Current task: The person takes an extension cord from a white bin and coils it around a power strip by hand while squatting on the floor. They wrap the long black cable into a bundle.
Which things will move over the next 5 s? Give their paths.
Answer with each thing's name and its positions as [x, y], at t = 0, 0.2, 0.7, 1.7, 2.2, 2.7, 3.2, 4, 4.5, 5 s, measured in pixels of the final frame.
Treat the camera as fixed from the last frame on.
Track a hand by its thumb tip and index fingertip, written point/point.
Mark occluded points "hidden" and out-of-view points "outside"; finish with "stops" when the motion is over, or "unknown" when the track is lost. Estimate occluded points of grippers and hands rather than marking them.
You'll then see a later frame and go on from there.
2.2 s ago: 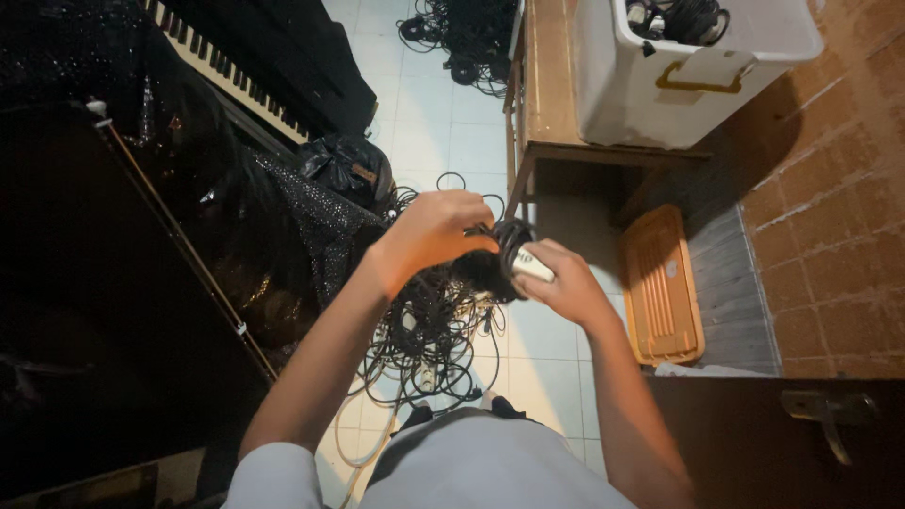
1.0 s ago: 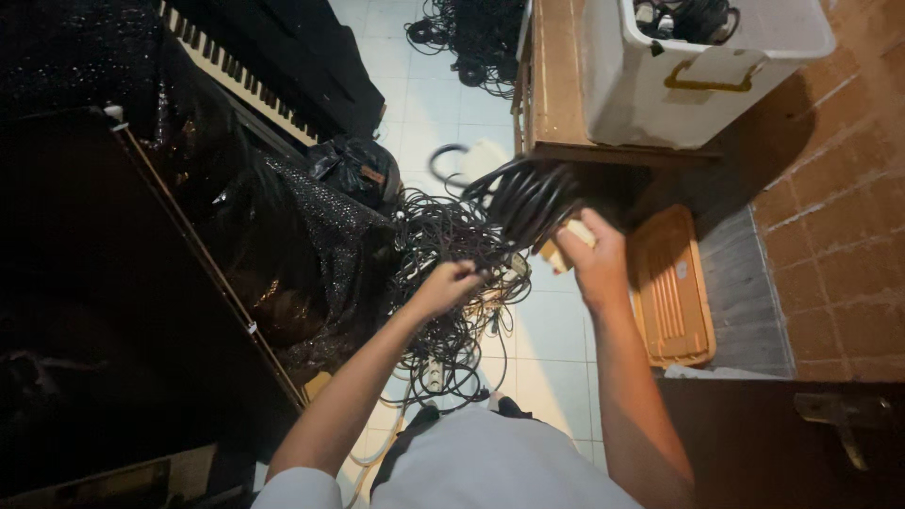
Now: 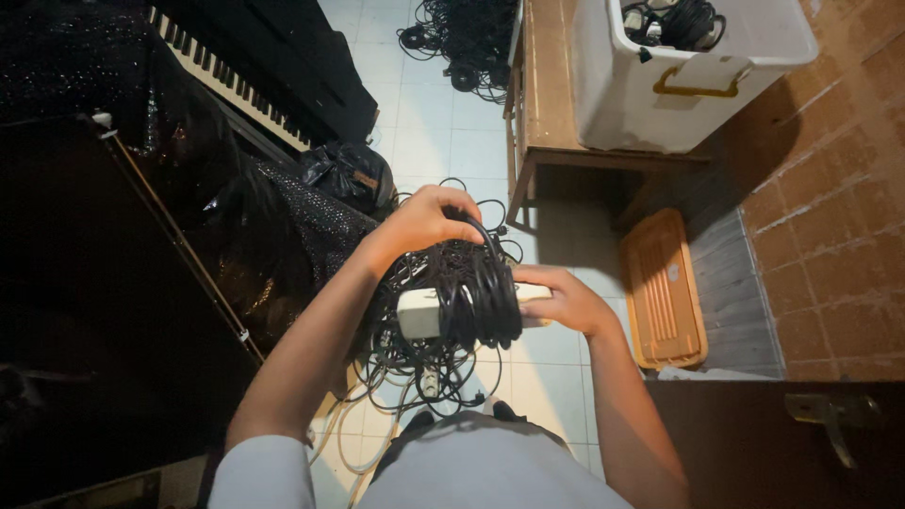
white power strip with black cord: [474, 303] [483, 290] [549, 186] [510, 298] [550, 216] [548, 213] [521, 282] [521, 234] [543, 201] [505, 266]
left hand: [480, 240]/[479, 227] [484, 236]/[487, 234] [490, 295]/[488, 299] [480, 206]/[467, 221] [465, 238]/[471, 262] [471, 279]/[475, 265] [486, 284]/[488, 268] [480, 271]/[483, 286] [459, 300]/[455, 297] [492, 271]/[481, 246]
right hand: [524, 311]/[503, 277] [537, 299]/[515, 269] [575, 221]/[572, 207] [565, 283]/[534, 269] [611, 234]/[590, 227] [575, 235]/[582, 221] [557, 286]/[548, 271] [581, 259]/[574, 230] [563, 226]/[572, 211] [533, 264]/[527, 245]

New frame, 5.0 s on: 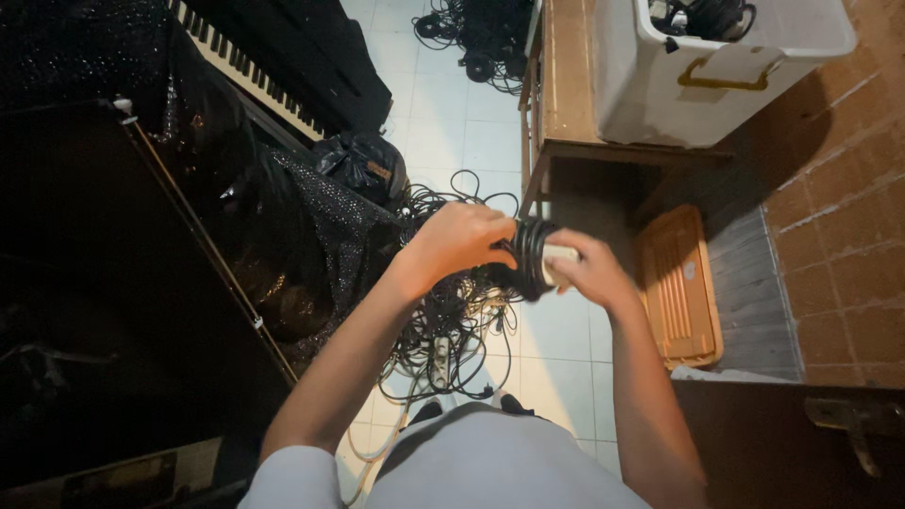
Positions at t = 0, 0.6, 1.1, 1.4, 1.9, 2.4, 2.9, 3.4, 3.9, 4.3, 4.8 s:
white power strip with black cord: [523, 260] [519, 275] [601, 170] [585, 195] [498, 280] [525, 297] [578, 191] [530, 267] [534, 284] [598, 188] [569, 224]
left hand: [511, 265]/[500, 239] [509, 230]/[513, 234] [481, 299]/[476, 308] [482, 284]/[471, 280] [533, 246]/[519, 219] [496, 247]/[494, 259] [465, 306]/[466, 302] [485, 284]/[482, 267] [499, 230]/[487, 230] [504, 262]/[500, 275] [502, 267]/[483, 266]
right hand: [552, 259]/[545, 239] [582, 269]/[571, 252] [647, 202]/[652, 187] [606, 217]/[615, 205] [540, 272]/[530, 264] [590, 279]/[574, 271] [624, 211]/[619, 202] [569, 264]/[559, 259] [600, 269]/[585, 264] [665, 221]/[656, 213] [600, 236]/[601, 225]

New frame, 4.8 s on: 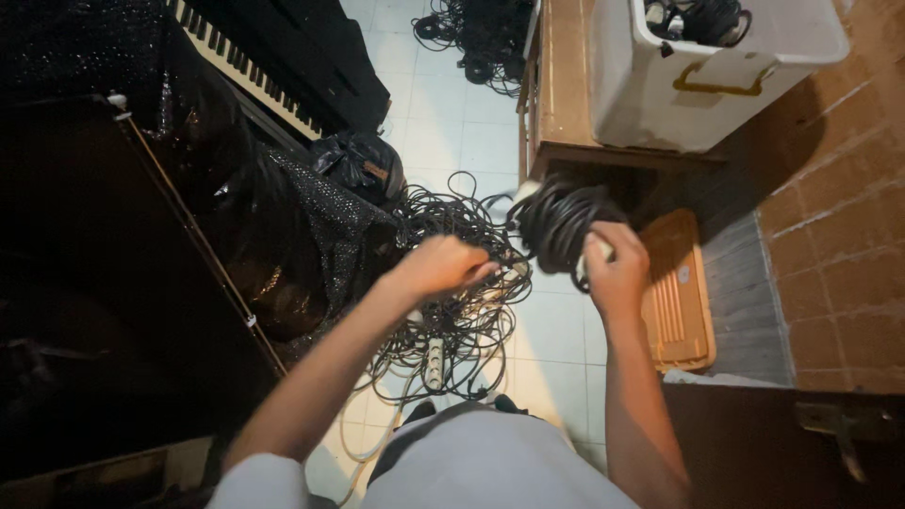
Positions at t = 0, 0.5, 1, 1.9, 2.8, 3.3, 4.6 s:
white power strip with black cord: [563, 226] [508, 293] [550, 234] [544, 245] [540, 248] [592, 186] [522, 301]
left hand: [496, 269]/[477, 267] [514, 218]/[506, 221] [458, 213]/[466, 232] [503, 262]/[479, 268] [499, 207]/[503, 213] [479, 289]/[476, 316] [517, 200]/[502, 226]
right hand: [594, 238]/[595, 228] [566, 280]/[551, 275] [620, 242]/[607, 238] [582, 246]/[578, 241] [601, 249]/[593, 240] [664, 222]/[647, 213] [584, 271]/[567, 268]

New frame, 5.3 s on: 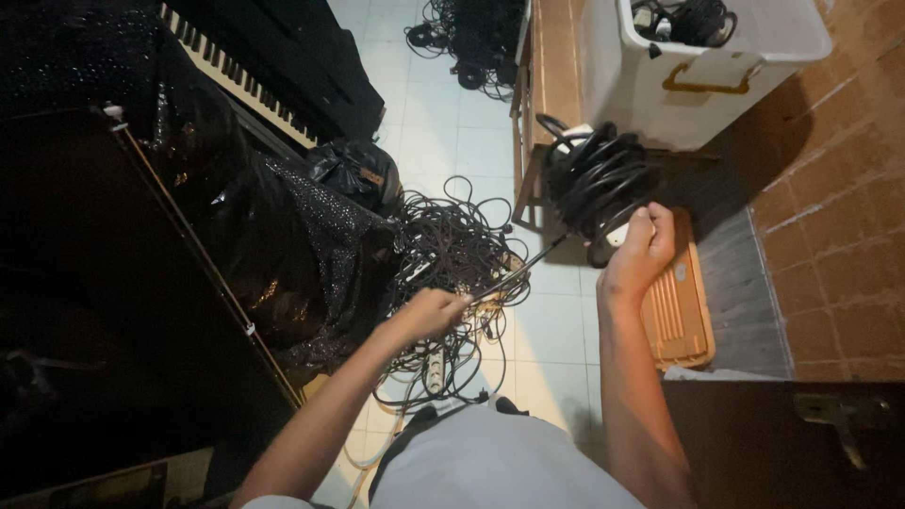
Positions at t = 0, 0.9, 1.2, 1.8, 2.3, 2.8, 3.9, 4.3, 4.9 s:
white power strip with black cord: [598, 181] [502, 291] [521, 278] [562, 198] [526, 242] [513, 309] [557, 203] [519, 256] [528, 304]
left hand: [472, 299]/[457, 325] [507, 232]/[494, 228] [492, 235]/[495, 244] [494, 310]/[496, 303] [504, 290]/[507, 280] [520, 273]/[534, 250] [497, 311]/[500, 300] [493, 258]/[510, 229] [468, 205]/[480, 181]
right hand: [643, 211]/[641, 202] [563, 280]/[544, 275] [590, 259]/[575, 259] [611, 218]/[601, 215] [555, 237]/[556, 227] [554, 289]/[540, 287] [598, 226]/[595, 214] [555, 250]/[549, 243] [589, 272]/[571, 269]

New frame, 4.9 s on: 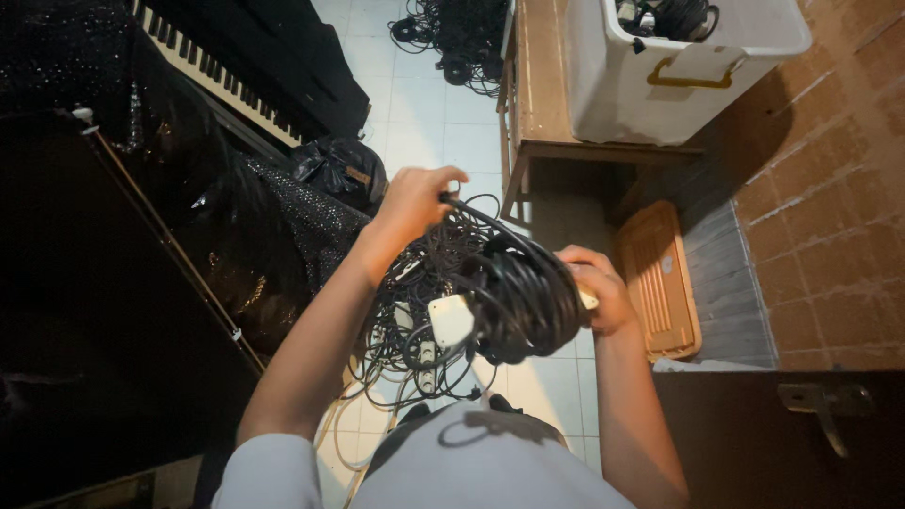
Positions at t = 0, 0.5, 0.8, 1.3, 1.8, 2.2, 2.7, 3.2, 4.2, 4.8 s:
white power strip with black cord: [516, 303] [563, 193] [584, 198] [510, 291] [514, 324] [547, 264] [563, 220] [527, 276] [539, 246] [559, 234]
left hand: [454, 204]/[466, 179] [487, 265]/[491, 264] [486, 318]/[487, 313] [491, 236]/[497, 225] [511, 249]/[510, 239] [494, 270]/[503, 258] [472, 297]/[458, 287] [513, 290]/[465, 280] [466, 236]/[471, 252] [469, 300]/[464, 297]
right hand: [577, 269]/[559, 266] [631, 222]/[608, 213] [627, 221]/[625, 209] [546, 271]/[539, 270] [561, 296]/[551, 287] [623, 245]/[595, 237] [626, 227]/[616, 225] [572, 258]/[561, 262] [614, 240]/[594, 227] [613, 232]/[603, 228]

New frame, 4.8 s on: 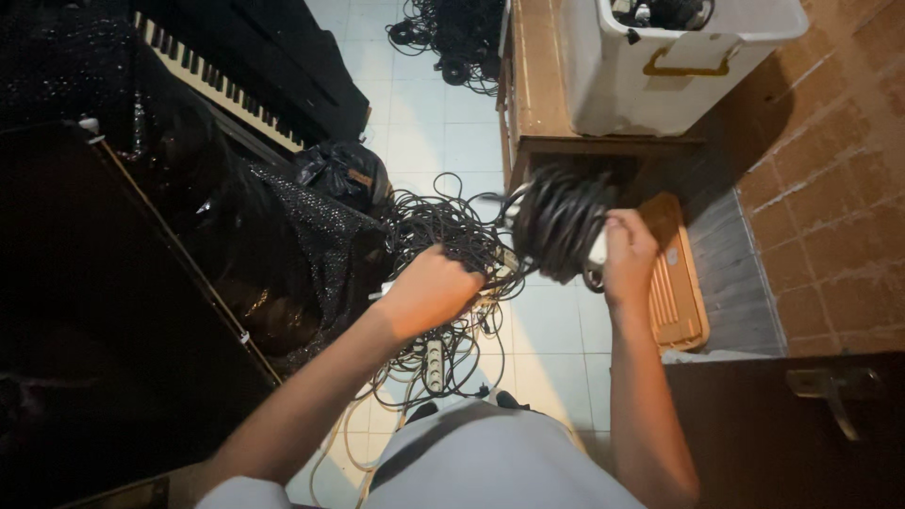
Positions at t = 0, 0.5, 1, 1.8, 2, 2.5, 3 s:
white power strip with black cord: [559, 225] [524, 292] [513, 300] [498, 323] [490, 308] [564, 273] [660, 238]
left hand: [470, 293]/[465, 291] [509, 272]/[508, 254] [474, 288]/[483, 227] [449, 312]/[462, 269] [441, 296]/[462, 256] [513, 258]/[521, 213] [609, 227]/[601, 183]
right hand: [613, 222]/[603, 218] [578, 266]/[564, 269] [567, 267]/[554, 266] [566, 259]/[551, 278] [571, 274]/[553, 264] [653, 270]/[636, 237] [752, 215]/[730, 200]

